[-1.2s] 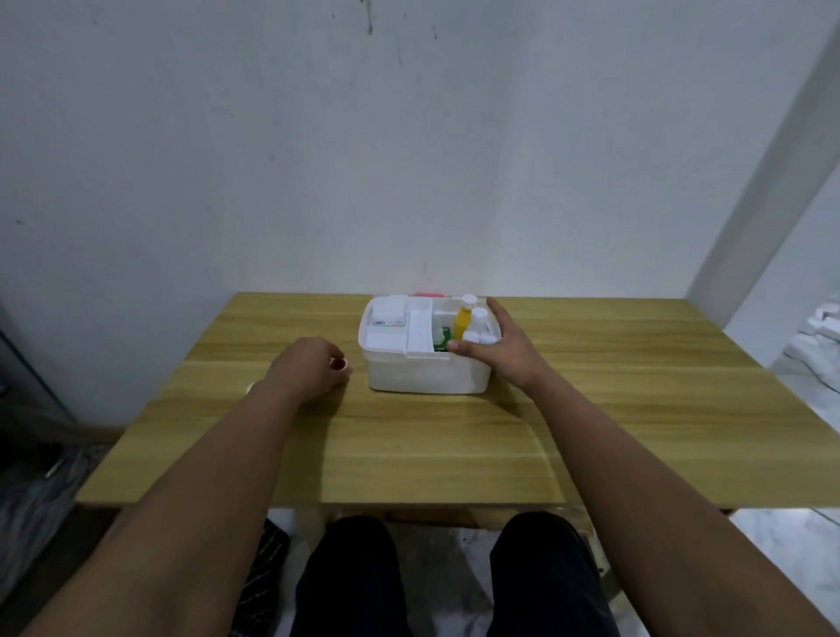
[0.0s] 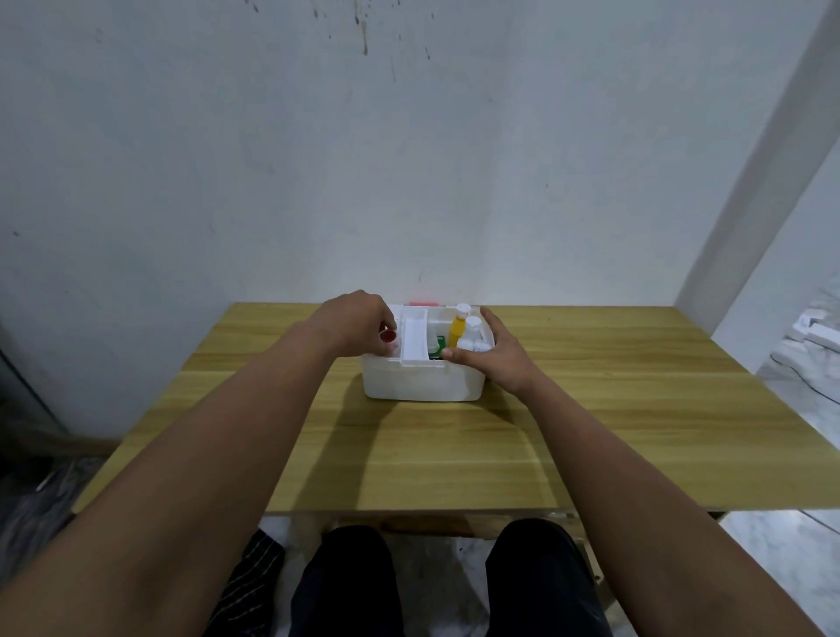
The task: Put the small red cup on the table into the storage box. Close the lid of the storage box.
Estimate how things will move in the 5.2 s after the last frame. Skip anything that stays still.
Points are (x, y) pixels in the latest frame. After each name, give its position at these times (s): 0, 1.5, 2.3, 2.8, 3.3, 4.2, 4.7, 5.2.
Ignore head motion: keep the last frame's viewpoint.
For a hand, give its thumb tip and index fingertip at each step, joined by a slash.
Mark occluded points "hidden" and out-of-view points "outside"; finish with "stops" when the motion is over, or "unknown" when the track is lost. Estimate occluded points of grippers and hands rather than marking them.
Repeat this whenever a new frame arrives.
white bandage roll: hidden hidden (333, 332) (415, 345) (414, 332) stops
clear lid with red handle and latch: (424, 305) (424, 305) (424, 305) (424, 305) (424, 305) (421, 285) (422, 250) (425, 326)
left hand: (394, 345)/(392, 332) (351, 324)/(344, 324) (341, 320)/(322, 301) (420, 322)/(409, 314) (390, 289)/(378, 290) (383, 260)/(372, 291) (369, 221)/(364, 252) (382, 313)/(365, 306)
right hand: (442, 355)/(481, 309) (442, 355)/(482, 310) (439, 356)/(480, 310) (443, 356)/(484, 310) (470, 307)/(488, 306) (470, 267)/(467, 297) (491, 229)/(478, 256) (459, 319)/(484, 308)

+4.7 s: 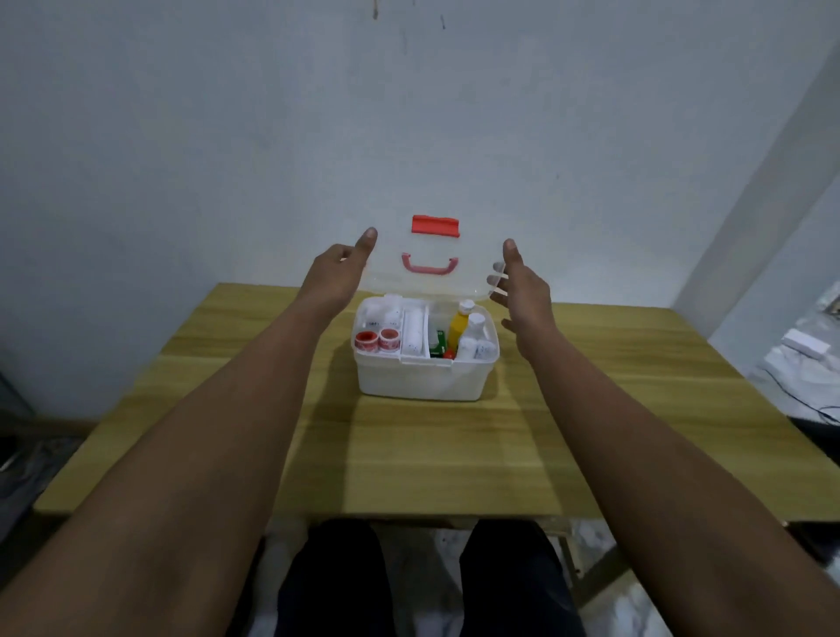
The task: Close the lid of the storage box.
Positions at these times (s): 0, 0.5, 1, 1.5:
clear lid with red handle and latch: (430, 259) (431, 345) (430, 347) (441, 309)
white storage box: (424, 361) (424, 361) (425, 389) (436, 349)
left hand: (374, 224)/(364, 255) (384, 331)/(363, 317) (383, 346)/(359, 317) (403, 304)/(381, 285)
right hand: (509, 240)/(490, 267) (471, 341)/(495, 327) (445, 376)/(497, 331) (461, 319)/(499, 296)

